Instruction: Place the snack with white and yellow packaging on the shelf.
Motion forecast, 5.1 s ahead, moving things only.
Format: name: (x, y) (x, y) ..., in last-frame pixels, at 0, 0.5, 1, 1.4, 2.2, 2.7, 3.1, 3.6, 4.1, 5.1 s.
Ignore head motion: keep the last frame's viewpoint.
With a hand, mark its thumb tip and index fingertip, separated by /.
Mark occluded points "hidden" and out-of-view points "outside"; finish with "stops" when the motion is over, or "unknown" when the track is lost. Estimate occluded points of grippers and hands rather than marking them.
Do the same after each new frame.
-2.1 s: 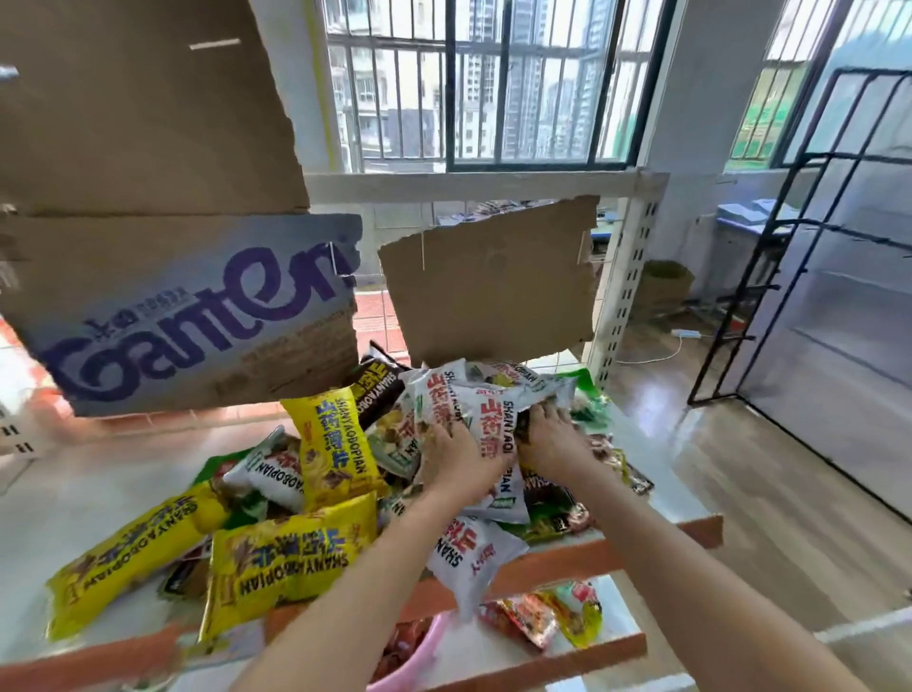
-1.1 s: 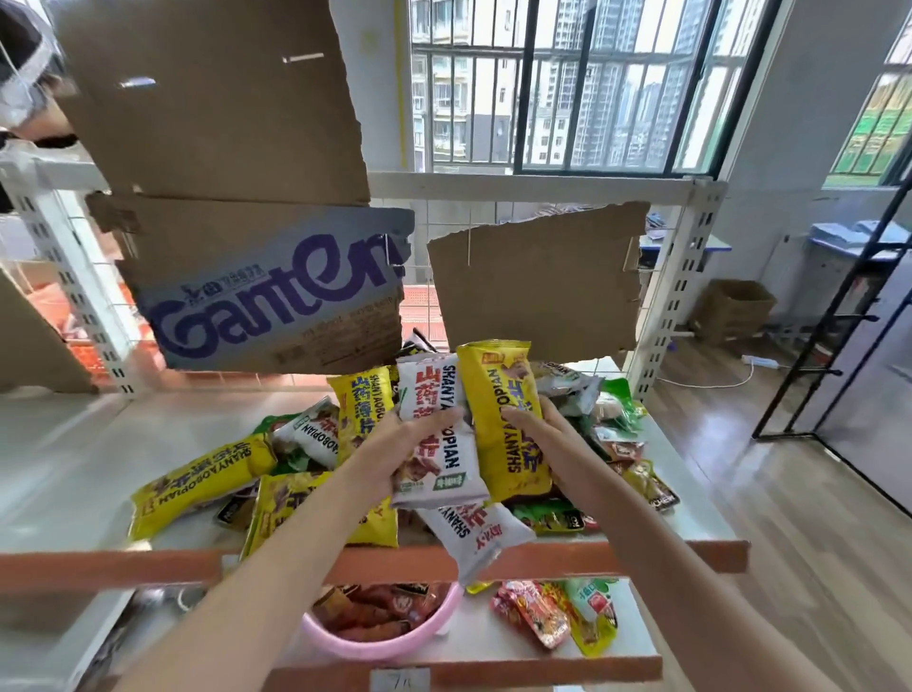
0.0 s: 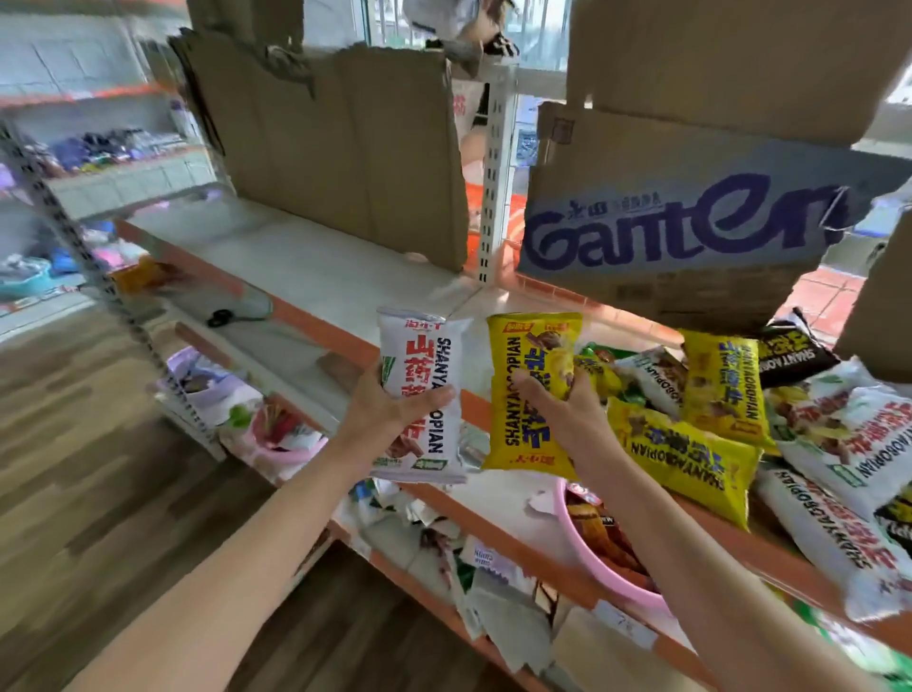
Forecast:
white yam chip bag: (420, 397) (208, 381) (64, 350) (69, 285) (26, 233) (45, 214) (84, 188) (147, 182) (174, 177) (176, 170)
yellow yam chip bag: (533, 392) (356, 344) (184, 323) (173, 283) (104, 245) (127, 225) (149, 202) (195, 199) (211, 200) (200, 186)
left hand: (453, 396)/(440, 369) (273, 376)/(282, 359) (132, 356)/(123, 348) (113, 299)/(107, 294) (79, 255)/(81, 248) (88, 234)/(94, 232) (113, 204)/(119, 205) (181, 201)/(186, 207) (212, 193)/(211, 197) (208, 204)/(213, 205)
right hand: (512, 365)/(538, 365) (366, 342)/(359, 333) (229, 313)/(231, 301) (194, 283)/(203, 274) (98, 250)/(115, 253) (124, 227)/(146, 231) (145, 206)/(164, 210) (197, 212)/(218, 211) (215, 209)/(243, 212) (209, 217)/(231, 203)

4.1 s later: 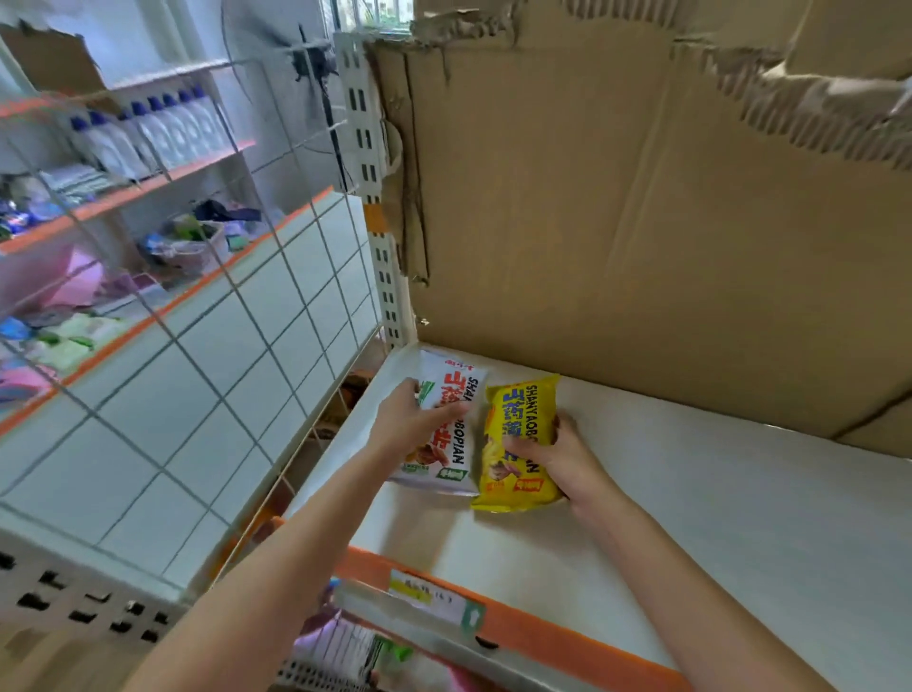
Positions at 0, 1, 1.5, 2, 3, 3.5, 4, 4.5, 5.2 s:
white yam chip bag: (442, 422) (441, 393) stops
yellow yam chip bag: (519, 444) (504, 419) (514, 408) stops
left hand: (470, 404)/(439, 398) (468, 430)/(446, 412) (694, 638)/(676, 629) outside outside outside outside outside outside
right hand: (496, 443)/(526, 420) (499, 470)/(518, 418) (787, 662)/(775, 644) outside outside outside outside outside outside

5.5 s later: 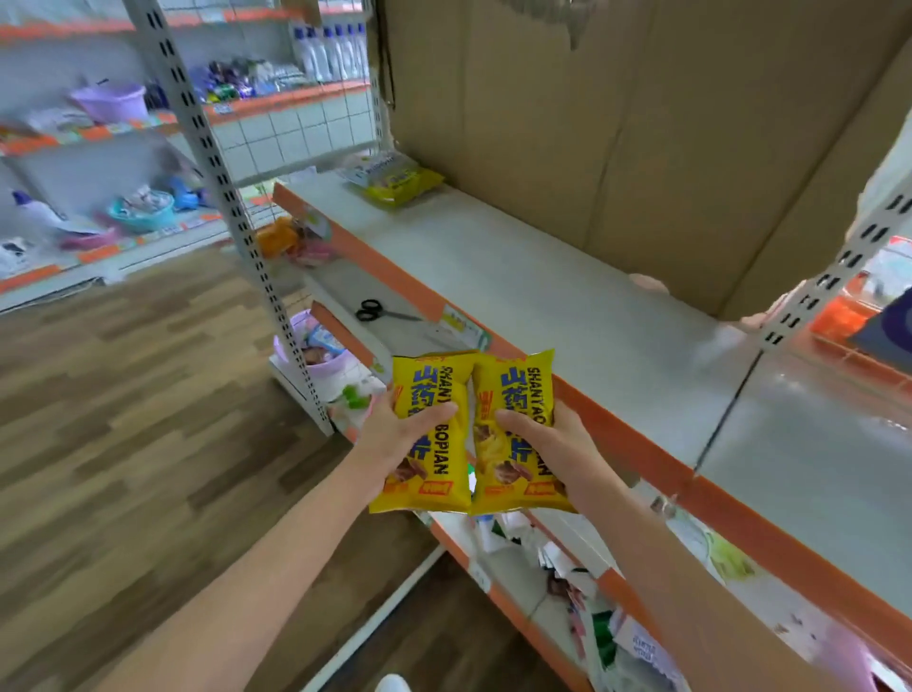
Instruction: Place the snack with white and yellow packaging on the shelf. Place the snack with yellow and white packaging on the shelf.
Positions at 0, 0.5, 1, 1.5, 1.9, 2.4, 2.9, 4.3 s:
yellow yam chip bag: (429, 432) (280, 383) (252, 274) (349, 227) (359, 183) (351, 163) (339, 152) hidden
yellow yam chip bag: (519, 431) (347, 358) (304, 244) (391, 208) (390, 170) (367, 149) (357, 145) hidden
left hand: (465, 405)/(439, 386) (303, 356)/(300, 349) (272, 247)/(263, 252) (368, 209)/(357, 216) (378, 178)/(375, 176) (371, 162)/(365, 167) (361, 171)/(345, 154) (563, 488)/(599, 489)
right hand: (496, 412)/(500, 404) (334, 351)/(344, 347) (289, 247)/(295, 243) (379, 213)/(396, 222) (386, 189)/(409, 192) (376, 170)/(405, 177) (383, 177)/(412, 190) (575, 526)/(629, 516)

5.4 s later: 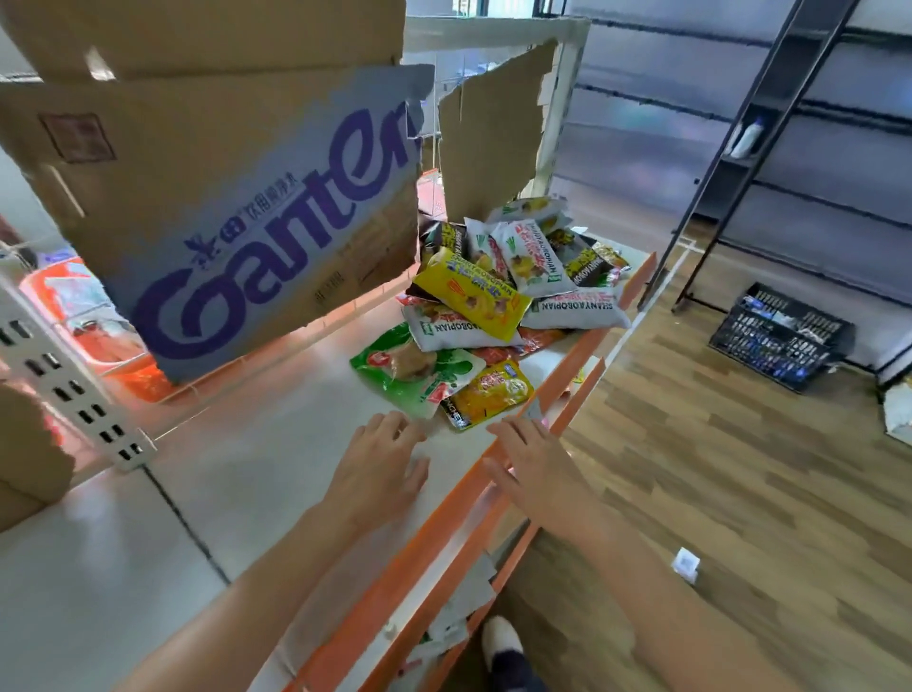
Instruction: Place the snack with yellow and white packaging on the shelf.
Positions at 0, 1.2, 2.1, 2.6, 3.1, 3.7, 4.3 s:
white yam chip bag: hidden (464, 311) (396, 494) outside hidden hidden hidden
yellow yam chip bag: (472, 294) (473, 304) (346, 451) outside hidden hidden hidden
left hand: (424, 459)/(419, 446) (435, 295)/(416, 319) (302, 495)/(305, 497) outside unknown
right hand: (480, 453)/(484, 419) (472, 317)/(490, 298) (375, 467)/(366, 423) outside unknown

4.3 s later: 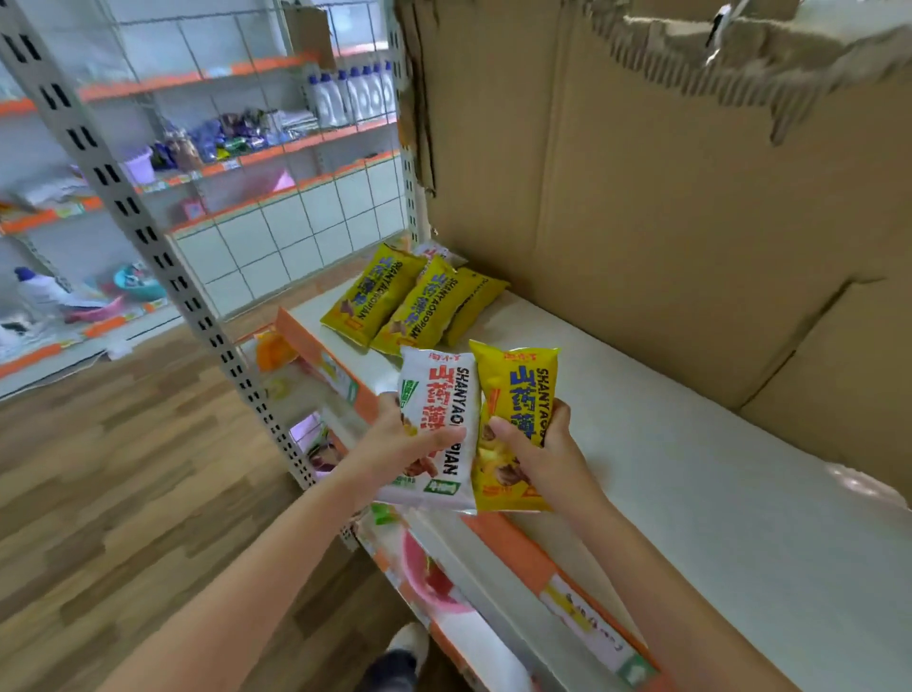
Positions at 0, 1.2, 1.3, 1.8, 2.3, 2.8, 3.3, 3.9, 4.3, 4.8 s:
white yam chip bag: (433, 428) (489, 317) (484, 318) stops
yellow yam chip bag: (514, 425) (525, 344) (526, 341) (541, 357) stops
left hand: (468, 430)/(424, 403) (484, 366)/(484, 344) (486, 368)/(493, 347) (564, 501)/(555, 494) outside unknown
right hand: (492, 416)/(526, 402) (500, 357)/(545, 347) (490, 375)/(540, 348) (615, 534)/(620, 544) outside unknown

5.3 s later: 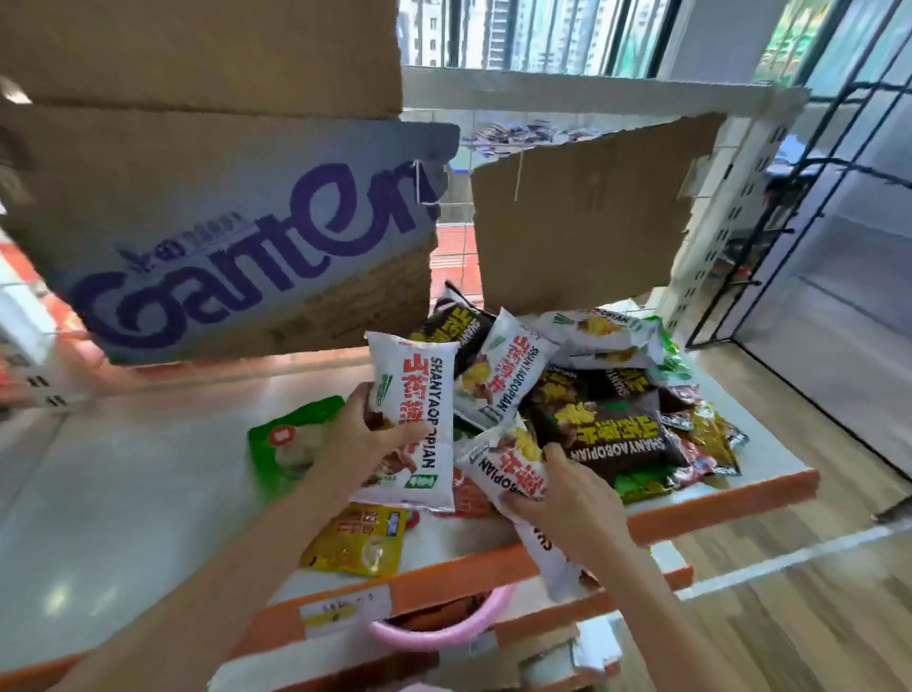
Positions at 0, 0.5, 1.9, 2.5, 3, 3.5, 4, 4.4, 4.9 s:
white yam chip bag: (410, 421) (181, 550) hidden hidden outside outside outside outside outside
white yam chip bag: (524, 492) (300, 514) hidden hidden outside outside outside outside outside
left hand: (432, 425)/(409, 394) (203, 541)/(177, 513) unknown
right hand: (495, 487)/(539, 465) (279, 504)/(299, 457) unknown

